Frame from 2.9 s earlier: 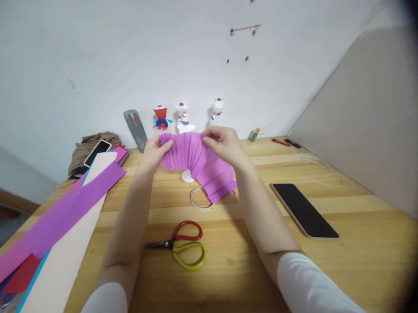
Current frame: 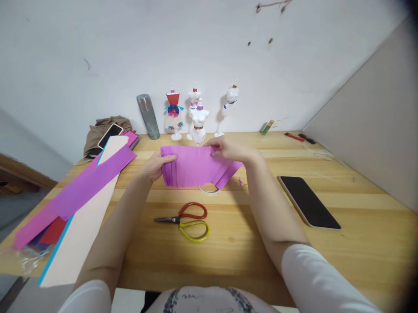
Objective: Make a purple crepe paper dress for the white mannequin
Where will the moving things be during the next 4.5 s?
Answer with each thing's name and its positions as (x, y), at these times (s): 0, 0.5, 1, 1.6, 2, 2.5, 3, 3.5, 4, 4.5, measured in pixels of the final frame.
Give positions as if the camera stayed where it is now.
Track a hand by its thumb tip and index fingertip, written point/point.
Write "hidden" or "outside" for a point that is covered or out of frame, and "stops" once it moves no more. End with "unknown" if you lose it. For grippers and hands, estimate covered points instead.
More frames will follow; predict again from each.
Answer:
pleated purple crepe paper: (193, 166) (191, 170) (188, 168) (169, 156) (150, 147) (162, 156) (159, 155) (168, 159) stops
red and yellow handled scissors: (185, 221) (185, 221) (185, 221) (185, 221) (181, 223) (186, 217) (199, 192) stops
left hand: (179, 156)/(180, 152) (189, 166)/(189, 159) (182, 159)/(185, 153) (157, 143)/(157, 140) (141, 137)/(140, 132) (157, 143)/(155, 138) (153, 141)/(152, 138) (165, 144)/(163, 141) stops
right hand: (215, 155)/(201, 151) (197, 163)/(187, 160) (190, 155)/(182, 151) (180, 206)/(175, 206) (189, 226)/(183, 219) (190, 235)/(173, 210) (197, 191)/(190, 193) (192, 190)/(189, 190) (192, 189)/(189, 191) (190, 188)/(193, 192)

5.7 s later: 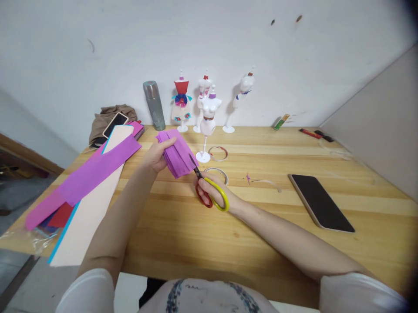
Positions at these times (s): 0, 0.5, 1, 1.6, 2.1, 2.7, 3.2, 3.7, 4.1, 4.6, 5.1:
pleated purple crepe paper: (176, 153) (179, 156) (180, 157) (180, 157) (182, 159) (183, 159) (183, 159) (182, 160) (183, 161) stops
left hand: (178, 137)/(177, 136) (185, 141)/(182, 138) (185, 142)/(183, 140) (186, 144)/(185, 142) (189, 147)/(186, 146) (190, 148)/(187, 146) (191, 148)/(187, 146) (191, 149)/(187, 145) (194, 151)/(191, 147) (195, 151)/(191, 146) (196, 153)/(193, 150)

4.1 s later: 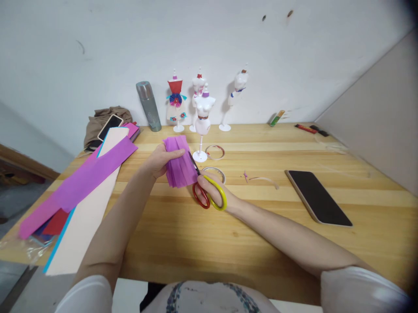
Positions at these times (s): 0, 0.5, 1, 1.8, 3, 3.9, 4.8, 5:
pleated purple crepe paper: (179, 163) (179, 163) (181, 164) (184, 166) (185, 168) (187, 171) (181, 167) (168, 154)
red and yellow handled scissors: (204, 183) (204, 184) (205, 183) (205, 182) (207, 179) (209, 176) (206, 177) (200, 193)
left hand: (189, 152)/(186, 147) (190, 152)/(186, 147) (191, 154)/(189, 151) (195, 157)/(192, 151) (196, 159)/(195, 154) (199, 162)/(199, 159) (192, 157)/(190, 154) (174, 141)/(170, 138)
right hand: (197, 175)/(200, 192) (196, 175)/(200, 192) (198, 174)/(197, 191) (195, 172)/(198, 186) (198, 170)/(201, 182) (202, 167)/(203, 186) (197, 168)/(201, 185) (185, 193)/(192, 193)

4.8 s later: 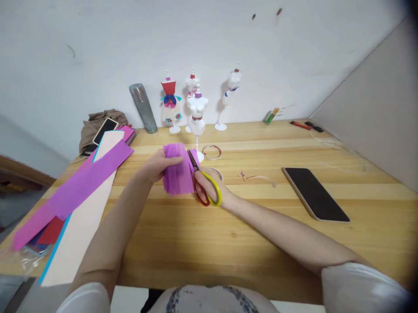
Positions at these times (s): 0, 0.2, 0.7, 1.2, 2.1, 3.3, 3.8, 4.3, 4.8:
pleated purple crepe paper: (176, 170) (163, 157) (152, 151) (139, 147) (174, 157) (175, 162) (175, 163) (178, 163) (179, 162)
red and yellow handled scissors: (202, 179) (197, 195) (178, 213) stops
small purple crepe paper scrap: hidden (189, 167) (189, 167) (180, 167) (143, 174) stops
left hand: (187, 159)/(185, 156) (168, 143)/(165, 141) (155, 135)/(150, 134) (140, 130)/(136, 128) (179, 144)/(173, 146) (184, 146)/(182, 149) (187, 148)/(186, 151) (190, 153)/(189, 152) (189, 154)/(188, 151)
right hand: (193, 170)/(198, 187) (182, 195)/(189, 195) (187, 216)/(172, 210) (180, 186)/(182, 177) (185, 154)/(186, 154) (187, 158)/(186, 163) (184, 162)/(184, 165) (188, 158)/(190, 164) (189, 157)/(192, 163)

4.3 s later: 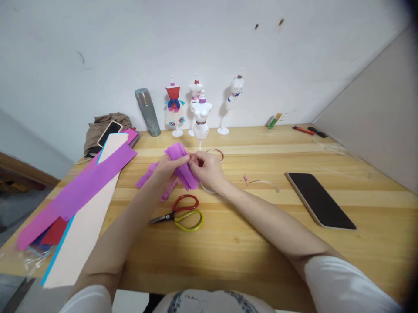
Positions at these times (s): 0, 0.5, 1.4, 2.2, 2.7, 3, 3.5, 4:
pleated purple crepe paper: (182, 166) (183, 165) (182, 164) (183, 164) (183, 165) (182, 165) (188, 170) (189, 171)
right hand: (191, 161)/(193, 168) (193, 160)/(195, 166) (194, 159)/(195, 164) (195, 158)/(196, 162) (194, 159)/(195, 164) (191, 160)/(193, 164) (195, 147)/(199, 158) (191, 158)/(198, 161)

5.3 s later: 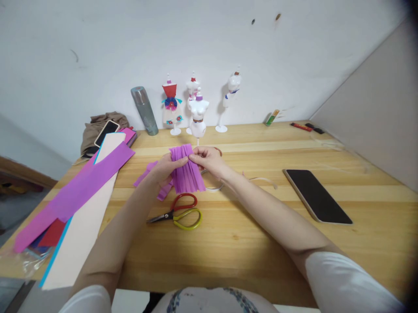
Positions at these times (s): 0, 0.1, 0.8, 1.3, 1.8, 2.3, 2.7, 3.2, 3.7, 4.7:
pleated purple crepe paper: (185, 170) (186, 170) (185, 170) (184, 169) (185, 171) (187, 172) (186, 171) (185, 171) (186, 171) (199, 164)
left hand: (193, 159)/(194, 155) (193, 159)/(193, 155) (192, 158)/(191, 156) (188, 163)/(188, 159) (188, 152)/(188, 156) (195, 158)/(193, 159) (192, 158)/(189, 156) (194, 160)/(191, 157) (195, 162)/(192, 156) (208, 153)/(205, 147)
right hand: (185, 157)/(192, 159) (185, 156)/(192, 160) (184, 162)/(192, 165) (182, 165)/(190, 167) (181, 164)/(191, 168) (181, 162)/(196, 167) (184, 162)/(196, 166) (182, 160)/(194, 164) (190, 168)/(192, 164) (202, 153)/(209, 149)

